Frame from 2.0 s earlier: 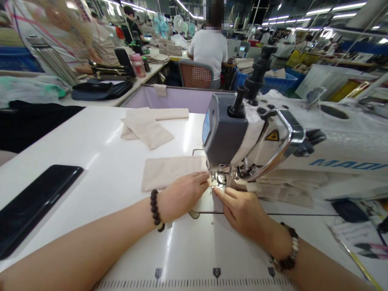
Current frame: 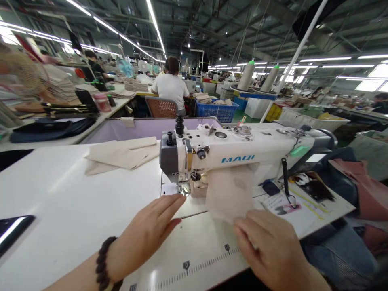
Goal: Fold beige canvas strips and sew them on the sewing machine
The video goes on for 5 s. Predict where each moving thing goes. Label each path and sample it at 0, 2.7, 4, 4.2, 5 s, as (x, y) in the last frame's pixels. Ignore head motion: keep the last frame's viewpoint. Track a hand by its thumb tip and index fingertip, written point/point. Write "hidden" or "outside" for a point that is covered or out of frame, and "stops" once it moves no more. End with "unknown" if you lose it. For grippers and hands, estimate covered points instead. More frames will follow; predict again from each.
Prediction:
beige canvas strip: (230, 192) (170, 227) (167, 244) (164, 244) (168, 243)
left hand: (176, 216)/(186, 199) (122, 251)/(126, 257) (118, 264)/(128, 257) (118, 262)/(128, 250) (118, 259)/(127, 252)

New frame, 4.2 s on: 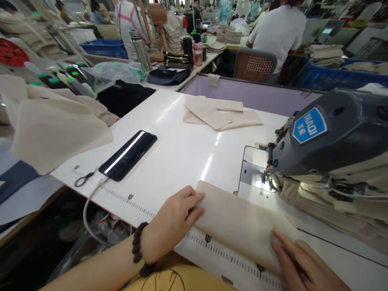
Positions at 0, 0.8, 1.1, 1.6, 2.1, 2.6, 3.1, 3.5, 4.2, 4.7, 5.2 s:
beige canvas strip: (242, 224) (242, 224) (236, 221) (234, 219) (233, 218) (232, 218) (235, 220) (236, 218) (234, 221) (252, 182) (252, 169)
left hand: (200, 205)/(207, 201) (201, 203)/(206, 201) (202, 201)/(205, 197) (204, 203)/(204, 193) (206, 204)/(203, 193) (205, 203)/(203, 192) (207, 208)/(212, 195) (233, 229)/(233, 208) (211, 220)/(223, 212) (254, 191)/(253, 188) (257, 190)/(259, 180)

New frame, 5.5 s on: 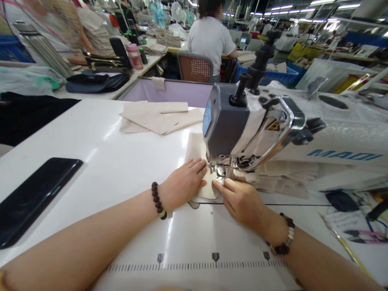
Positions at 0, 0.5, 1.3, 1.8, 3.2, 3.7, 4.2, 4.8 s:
beige canvas strip: (200, 164) (200, 159) (197, 156) (196, 149) (173, 169) (176, 159) (184, 169) (196, 182)
left hand: (207, 182)/(209, 172) (207, 182)/(208, 175) (209, 186)/(206, 189) (211, 177)/(211, 175) unknown

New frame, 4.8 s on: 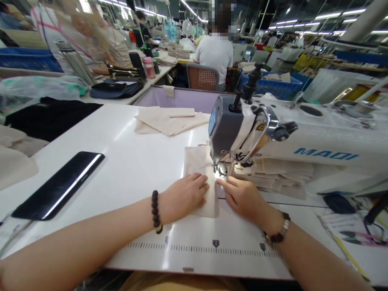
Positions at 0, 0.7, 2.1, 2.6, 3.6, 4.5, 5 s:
beige canvas strip: (200, 178) (203, 161) (202, 148) (194, 146) (181, 167) (179, 154) (177, 137)
left hand: (205, 198)/(206, 191) (211, 182)/(213, 173) (212, 177)/(215, 172) (213, 182)/(212, 174) (209, 186)/(215, 186) (198, 167)/(201, 165) (197, 166)/(202, 166)
right hand: (227, 190)/(217, 184) (226, 189)/(215, 182) (226, 188)/(216, 176) (226, 188)/(216, 177) (226, 190)/(215, 181) (227, 187)/(215, 177) (285, 177)/(281, 172)

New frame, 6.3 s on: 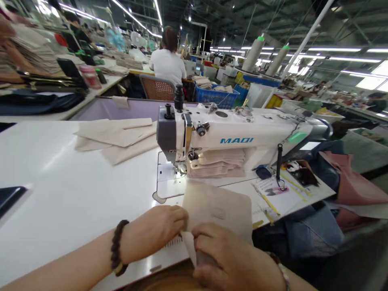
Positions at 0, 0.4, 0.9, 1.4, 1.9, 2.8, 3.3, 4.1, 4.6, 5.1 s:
beige canvas strip: (217, 215) (162, 210) (168, 208) (168, 210) (168, 210) (167, 209) (162, 209) (161, 209) (167, 207) (162, 209)
left hand: (178, 226)/(179, 233) (123, 221)/(130, 224) unknown
right hand: (197, 276)/(192, 257) (206, 223)/(199, 209) (204, 216)/(193, 205) (198, 211)/(196, 208) (196, 211)/(195, 203) (194, 209)/(192, 201) (194, 202)/(189, 199) (194, 197)/(192, 196) (182, 206)/(173, 201) (176, 219)/(172, 201)

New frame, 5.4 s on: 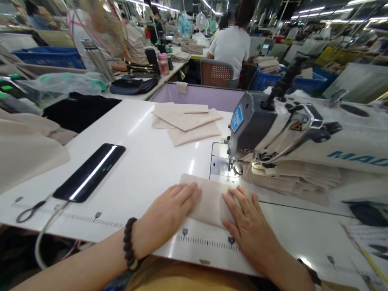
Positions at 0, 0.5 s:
beige canvas strip: (210, 201) (216, 172)
left hand: (191, 204)/(196, 190) (220, 177)/(220, 174)
right hand: (227, 217)/(224, 197) (235, 193)/(225, 190)

